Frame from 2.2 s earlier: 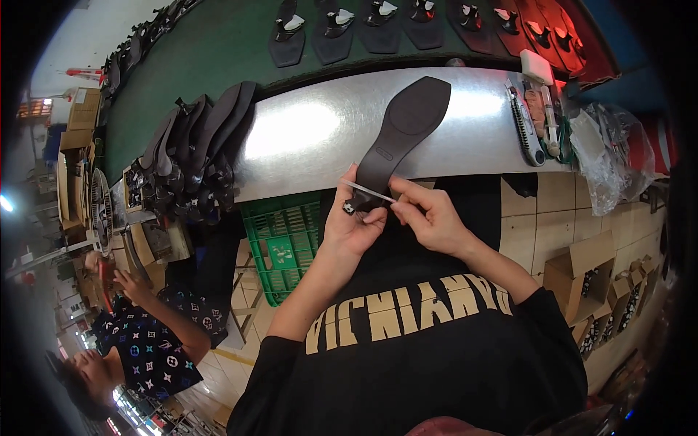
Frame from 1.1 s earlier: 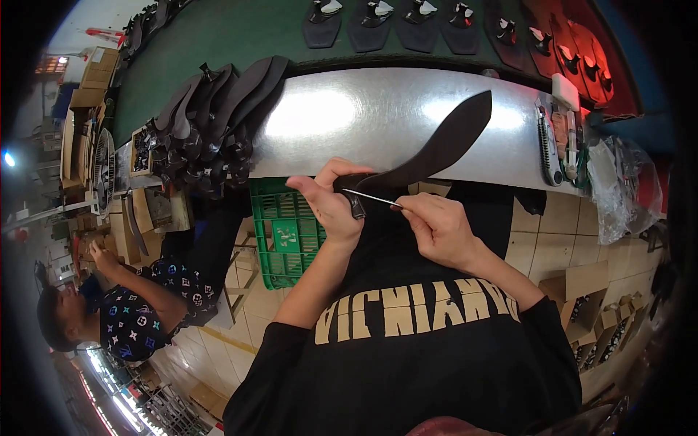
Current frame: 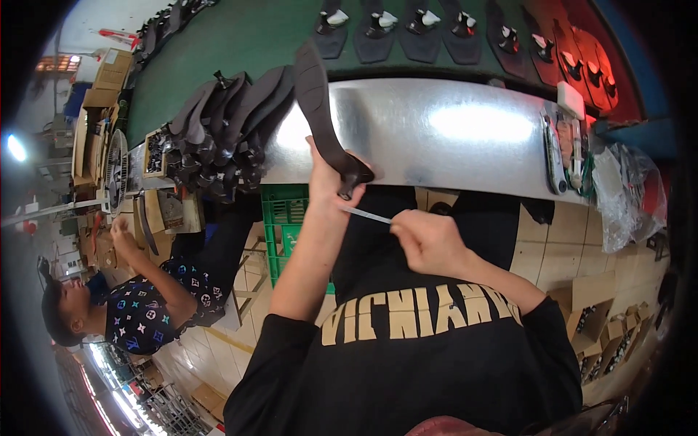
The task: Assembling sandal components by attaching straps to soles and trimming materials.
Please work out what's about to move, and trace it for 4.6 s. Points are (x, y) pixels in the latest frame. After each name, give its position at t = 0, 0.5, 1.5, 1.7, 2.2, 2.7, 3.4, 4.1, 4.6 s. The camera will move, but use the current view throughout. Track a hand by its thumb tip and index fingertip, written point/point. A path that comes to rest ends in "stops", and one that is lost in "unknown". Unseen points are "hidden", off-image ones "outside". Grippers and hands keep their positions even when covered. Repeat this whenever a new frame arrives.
wooden-handled metal file: (387, 221) (492, 128) (529, 145) stops
black sole with attached heel: (322, 122) (287, 117) stops
black sandal sole: (330, 31) (330, 31) (397, 101) (466, 138) (433, 182) (430, 188) (430, 190) (436, 207) (431, 202)
glossy black heel with white patch: (332, 21) (332, 21) (391, 76) (415, 157) (387, 181) (389, 175) (391, 178) (399, 195) (401, 191)
left hand: (317, 137)/(347, 148) (252, 164)/(247, 155) (379, 93)/(379, 77) (402, 171)/(413, 150) (369, 174)/(375, 154) (375, 175)/(381, 150) (382, 183)/(386, 151) (378, 209)/(393, 180) (381, 197)/(400, 167)
right hand: (397, 234)/(401, 232) (499, 150)/(495, 129) (481, 130)/(473, 101) (466, 143)/(475, 118) (430, 202)/(440, 164) (434, 208)/(430, 168) (436, 208)/(430, 169) (430, 218)/(423, 182) (423, 209)/(419, 176)

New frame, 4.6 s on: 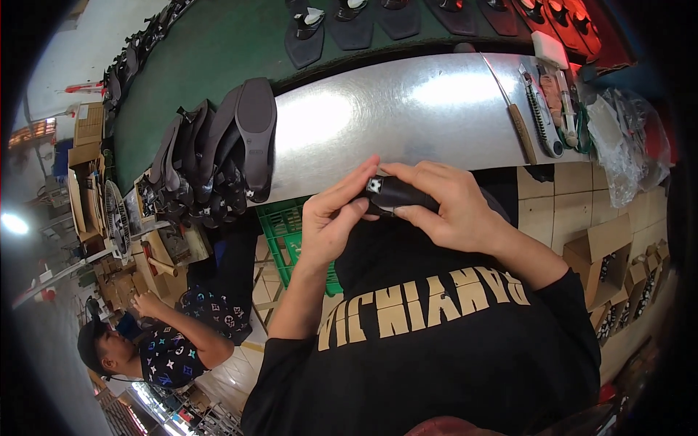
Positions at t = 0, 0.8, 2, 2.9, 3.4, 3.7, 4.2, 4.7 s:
wooden-handled metal file: (513, 111) (513, 111) (513, 111) (513, 111) (506, 94) (400, 186) (391, 195) (376, 195)
black sandal sole: (414, 196) (415, 192) (414, 199) (416, 220) (367, 128) (392, 116) (408, 129) (418, 144)
glossy black heel with white patch: (378, 193) (373, 192) (371, 202) (371, 221) (328, 186) (357, 186) (356, 194) (332, 202)
left hand: (361, 203)/(372, 168) (366, 196)/(369, 163) (359, 190)/(374, 171) (381, 209)/(382, 207) (317, 175)/(323, 156) (343, 159)/(362, 154) (325, 159)/(357, 164) (260, 203)/(341, 180)
right hand: (404, 209)/(392, 176) (401, 213)/(394, 206) (406, 206)/(412, 195) (402, 211)/(407, 209) (512, 110)/(514, 86) (420, 195)/(401, 161) (402, 201)/(385, 174) (394, 205)/(389, 202)

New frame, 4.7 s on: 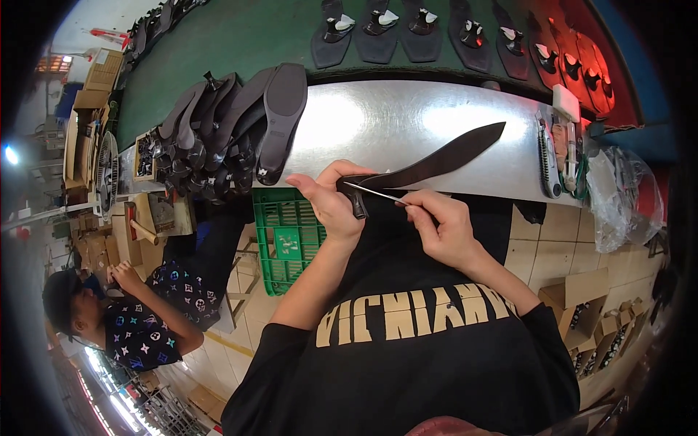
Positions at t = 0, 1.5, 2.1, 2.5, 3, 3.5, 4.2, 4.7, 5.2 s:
wooden-handled metal file: (393, 199) (514, 139) (521, 150) stops
black sandal sole: (431, 163) (261, 119) stops
black sandal sole: (332, 36) (332, 36) (355, 27) (469, 171) (419, 203) (417, 209) (423, 221) (418, 225) (417, 217)
glossy black heel with white patch: (337, 27) (337, 27) (339, 2) (385, 174) (374, 192) (377, 202) (381, 215) (381, 217) (385, 205)
left hand: (283, 180)/(364, 178) (313, 85)/(301, 67) (334, 15)/(324, 7) (375, 181)/(379, 158) (361, 207)/(360, 172) unknown
right hand: (408, 212)/(403, 209) (519, 154)/(520, 130) (480, 151)/(478, 119) (458, 204)/(483, 167) (415, 235)/(422, 190) (415, 236)/(413, 194) (419, 241)/(409, 197) (417, 238)/(405, 204) (413, 230)/(406, 201)

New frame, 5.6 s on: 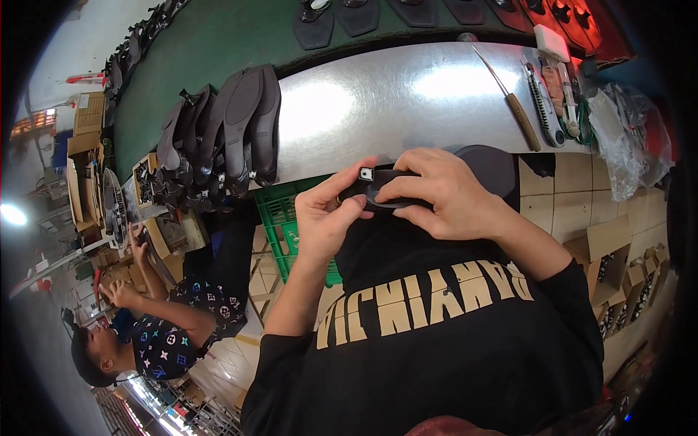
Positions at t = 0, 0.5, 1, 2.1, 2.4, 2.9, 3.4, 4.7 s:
wooden-handled metal file: (510, 99) (510, 99) (510, 99) (498, 82) (400, 146) (392, 159) (378, 182) (426, 108)
black sandal sole: (409, 187) (409, 187) (409, 195) (344, 110) (361, 107) (398, 102) (420, 121) (233, 126)
glossy black heel with white patch: (366, 187) (366, 182) (370, 201) (328, 176) (341, 178) (358, 181) (330, 183) hidden
left hand: (358, 198)/(362, 161) (358, 191)/(363, 155) (365, 188)/(380, 172) (311, 162)/(324, 153) (327, 154)/(344, 148) (334, 148)/(356, 148) (262, 175)/(330, 165) (184, 215)/(190, 198)
right hand: (406, 208)/(394, 196) (399, 211)/(399, 196) (405, 198)/(405, 175) (504, 103)/(503, 84) (428, 170)/(410, 150) (405, 174)/(388, 159) (398, 191)/(378, 182) (441, 121)/(436, 125)

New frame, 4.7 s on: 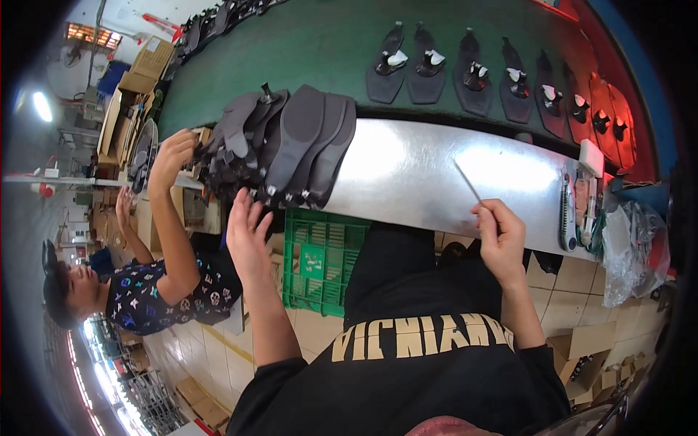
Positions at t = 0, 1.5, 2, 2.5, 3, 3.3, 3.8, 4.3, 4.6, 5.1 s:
wooden-handled metal file: (477, 196) (547, 202) stops
black sandal sole: (386, 70) (446, 228) (438, 235) (436, 238) (433, 248) (433, 255) (434, 247) (433, 250) (434, 247) (431, 255)
glossy black heel with white patch: (390, 62) (408, 221) (411, 221) (409, 221) (412, 231) (414, 242) (414, 235) (412, 238) (411, 238) (406, 258)
left hand: (234, 205)/(241, 191) (397, 220)/(400, 192) (402, 226)/(406, 200) (402, 230)/(407, 202) (401, 243)/(409, 218) (398, 248)/(416, 230) (406, 240)/(420, 216) (409, 246)/(421, 220) (407, 243)/(419, 218) (419, 249)/(428, 243)
right hand: (484, 210)/(479, 212) (450, 251)/(462, 211) (450, 258)/(451, 223) (449, 258)/(448, 223) (449, 261)/(446, 228) (445, 261)/(440, 230) (441, 259)/(439, 248) (435, 276)/(435, 258) (437, 270)/(441, 260) (444, 263)/(451, 245)

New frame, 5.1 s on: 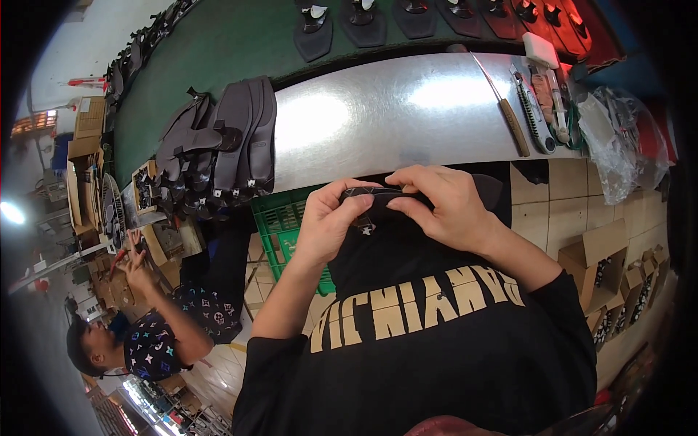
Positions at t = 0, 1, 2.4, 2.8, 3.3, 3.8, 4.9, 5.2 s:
wooden-handled metal file: (503, 105) (477, 104) (361, 243) (365, 197) (401, 147) (502, 78) (503, 94) (503, 94)
black sandal sole: (406, 199) (366, 126) (402, 151) (286, 111) (167, 117) hidden hidden hidden
glossy black heel with white patch: (363, 210) (335, 190) (318, 195) (338, 191) (181, 177) hidden hidden hidden
black sandal sole: (313, 29) (313, 29) (313, 29) (313, 29) (313, 29) (313, 29) (426, 154) (406, 182)
glossy black heel with white patch: (313, 17) (313, 17) (313, 17) (313, 17) (313, 17) (313, 17) (362, 169) (352, 180)
left hand: (369, 196)/(378, 187) (324, 166)/(339, 158) (244, 190)/(318, 182) (310, 155)/(319, 166) (156, 188)/(175, 160) (266, 54)/(257, 45) (347, 177)/(343, 151) (346, 189)/(341, 158)
right hand: (399, 203)/(399, 180) (488, 113)/(483, 95) (377, 243)/(374, 241) (375, 207)/(377, 204) (410, 156)/(409, 163) (508, 92)/(505, 71) (416, 181)/(435, 150) (401, 210)/(390, 165)

